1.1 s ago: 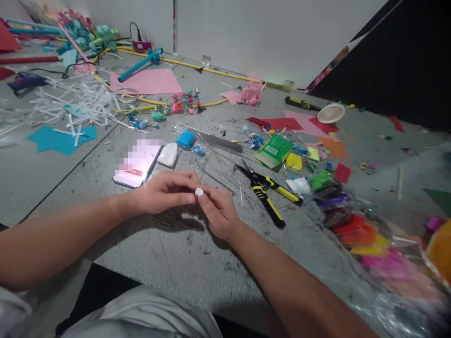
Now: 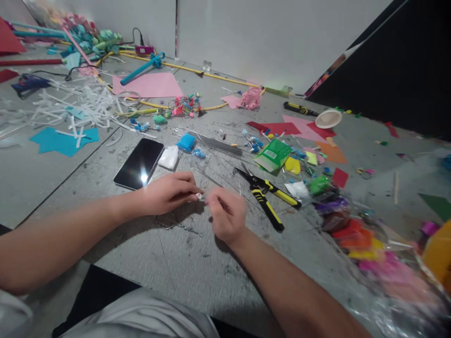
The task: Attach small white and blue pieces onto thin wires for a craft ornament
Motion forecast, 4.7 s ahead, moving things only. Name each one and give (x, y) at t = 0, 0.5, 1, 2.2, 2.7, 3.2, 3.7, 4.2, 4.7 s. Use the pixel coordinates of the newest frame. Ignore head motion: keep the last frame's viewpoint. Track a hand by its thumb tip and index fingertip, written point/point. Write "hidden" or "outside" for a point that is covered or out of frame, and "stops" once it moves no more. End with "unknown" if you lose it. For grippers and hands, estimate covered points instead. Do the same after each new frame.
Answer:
small white clay lump: hidden (186, 179) (187, 179) (195, 191) (190, 179) stops
left hand: (197, 198)/(202, 201) (172, 170)/(171, 146) (181, 180)/(181, 178) (196, 189)/(193, 192) (185, 180)/(188, 182) (186, 175)/(191, 171) (204, 202)/(193, 204) (198, 195)/(194, 197) (194, 197)/(190, 198)
right hand: (210, 195)/(208, 208) (216, 184)/(210, 179) (208, 184)/(204, 182) (200, 188)/(198, 191) (205, 181)/(204, 184) (201, 185)/(201, 189) (195, 196)/(189, 187) (198, 198)/(189, 190) (195, 196)/(192, 192)

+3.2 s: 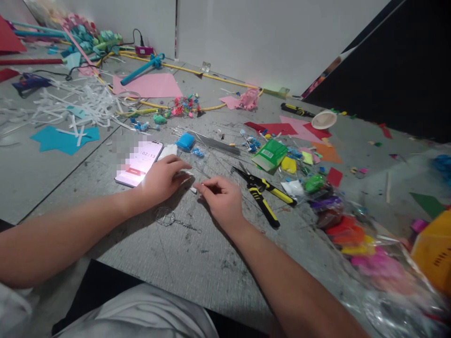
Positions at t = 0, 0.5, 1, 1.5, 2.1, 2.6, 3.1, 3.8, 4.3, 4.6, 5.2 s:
white clay flower: (193, 190) hidden hidden hidden hidden (194, 189) (195, 180) (193, 186) (194, 195) (194, 196) (193, 199)
left hand: (185, 174)/(191, 170) (202, 199)/(192, 201) (197, 193)/(193, 195) (193, 195)/(189, 196) (191, 209)/(184, 205) (189, 191)/(194, 190) (194, 183)/(195, 181) (197, 193)/(193, 187) (198, 204)/(192, 195) (197, 203)/(193, 196) (196, 207)/(193, 199)
right hand: (200, 183)/(200, 186) (194, 193)/(188, 185) (197, 195)/(188, 187) (194, 193)/(191, 190) (191, 199)/(191, 192) (203, 182)/(202, 184) (229, 175)/(211, 193) (201, 201)/(197, 212) (196, 201)/(194, 212) stops

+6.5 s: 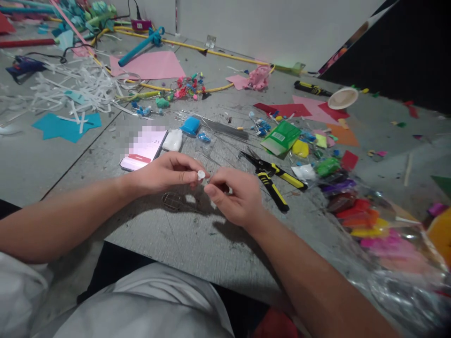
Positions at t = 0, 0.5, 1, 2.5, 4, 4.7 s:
white clay flower: (201, 175) (215, 190) (219, 196) (209, 207) (204, 207) (208, 200)
twisted silver wire frame: (178, 203) (178, 203) (192, 207) (184, 212) stops
left hand: (202, 179)/(202, 182) (212, 201)/(212, 200) (194, 206)/(196, 209) (203, 219)/(204, 212) (200, 217)/(197, 213) (210, 216)/(199, 206)
right hand: (202, 187)/(209, 191) (210, 195)/(213, 187) (215, 201)/(215, 194) (209, 210)/(210, 211) (206, 213)/(206, 211) (212, 207)/(212, 203)

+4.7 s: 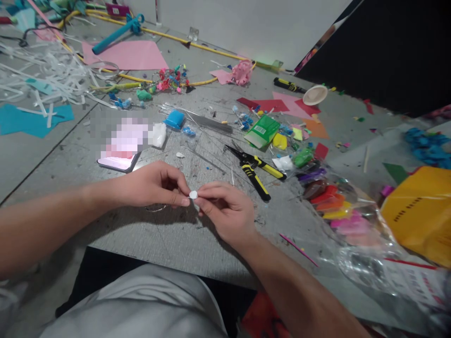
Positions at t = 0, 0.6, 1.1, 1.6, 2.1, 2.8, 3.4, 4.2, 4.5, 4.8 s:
white clay flower: (193, 194) (198, 192) (197, 192) (198, 195) (198, 195) (198, 207) (198, 215) (198, 212) stops
twisted silver wire frame: (165, 206) (165, 207) (164, 210) (165, 213) (165, 215) (161, 220) stops
left hand: (195, 210)/(185, 201) (198, 213)/(190, 198) (202, 211)/(201, 193) (205, 206)/(200, 194) (207, 206)/(200, 196) (200, 213)/(186, 199) (199, 221)/(185, 204) (197, 226)/(186, 206) (200, 228)/(192, 214) (202, 232)/(192, 219)
right hand: (196, 201)/(196, 197) (197, 199)/(201, 193) (204, 202)/(200, 192) (205, 202)/(202, 195) (202, 203)/(200, 199) (199, 210)/(198, 205) (194, 218)/(192, 211) (195, 218)/(195, 207) (197, 218)/(201, 208) (198, 220)/(204, 212)

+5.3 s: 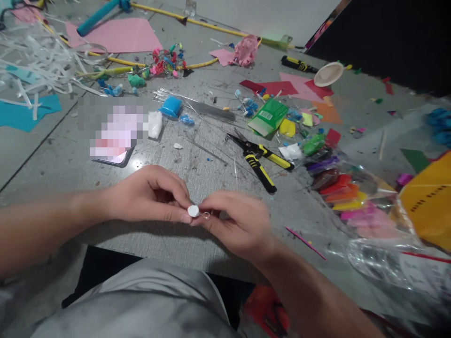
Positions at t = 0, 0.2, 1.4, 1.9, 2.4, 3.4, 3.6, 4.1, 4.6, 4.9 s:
white clay flower: (193, 210) (190, 217) (192, 219) (192, 219) (191, 222) (194, 210) (193, 212) (194, 208) (194, 213) (196, 212)
twisted silver wire frame: (168, 203) (171, 205) (165, 206) (170, 205) (168, 207) (164, 198) (166, 199) (158, 222) stops
left hand: (198, 225)/(188, 222) (197, 221)/(188, 220) (189, 222)/(189, 224) (191, 222)/(203, 222) (190, 225)/(198, 224) (192, 214)/(196, 216) (191, 219)/(196, 217) (198, 225)/(196, 212) (194, 229)/(195, 219) (194, 229)/(196, 218)
right hand: (195, 216)/(199, 210) (191, 222)/(191, 218) (201, 219)/(195, 214) (197, 217)/(198, 213) (198, 218)/(198, 218) (199, 209)/(200, 202) (203, 219)/(198, 214) (208, 219)/(199, 215) (209, 235)/(199, 229) (204, 221)/(202, 216)

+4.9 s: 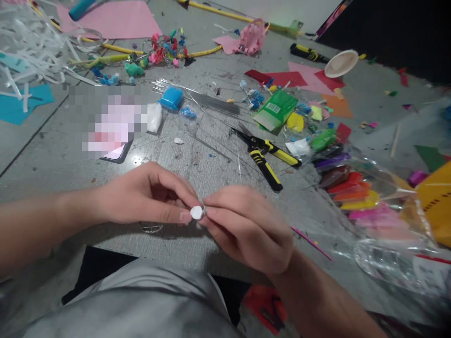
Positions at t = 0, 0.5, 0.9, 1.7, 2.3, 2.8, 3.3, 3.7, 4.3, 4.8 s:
white clay flower: (197, 212) (196, 209) (198, 204) (198, 197) (199, 197) (199, 206) (197, 202) (194, 187) (202, 175) (203, 173)
twisted silver wire frame: (155, 225) (156, 224) (161, 196) (158, 222) (160, 222) (159, 229) (159, 220) (163, 205) (177, 191) (180, 189)
small white clay lump: (178, 141) (178, 141) (178, 141) (178, 141) (178, 141) (178, 141) (178, 141) (178, 141) (178, 141) (183, 151)
left hand: (194, 230)/(197, 218) (199, 217)/(198, 212) (199, 208)/(204, 203) (200, 207)/(202, 201) (210, 210)/(202, 199) (205, 219)/(195, 210) (210, 219)/(194, 205) (201, 198)/(195, 189) (171, 147)/(176, 147) (175, 141)/(178, 143)
right hand: (205, 223)/(204, 217) (199, 211)/(202, 206) (198, 208)/(202, 201) (205, 198)/(205, 188) (205, 205)/(202, 196) (204, 205)/(200, 205) (205, 202)/(199, 202) (204, 189)/(202, 183) (207, 174)/(205, 173) (211, 169)/(210, 169)

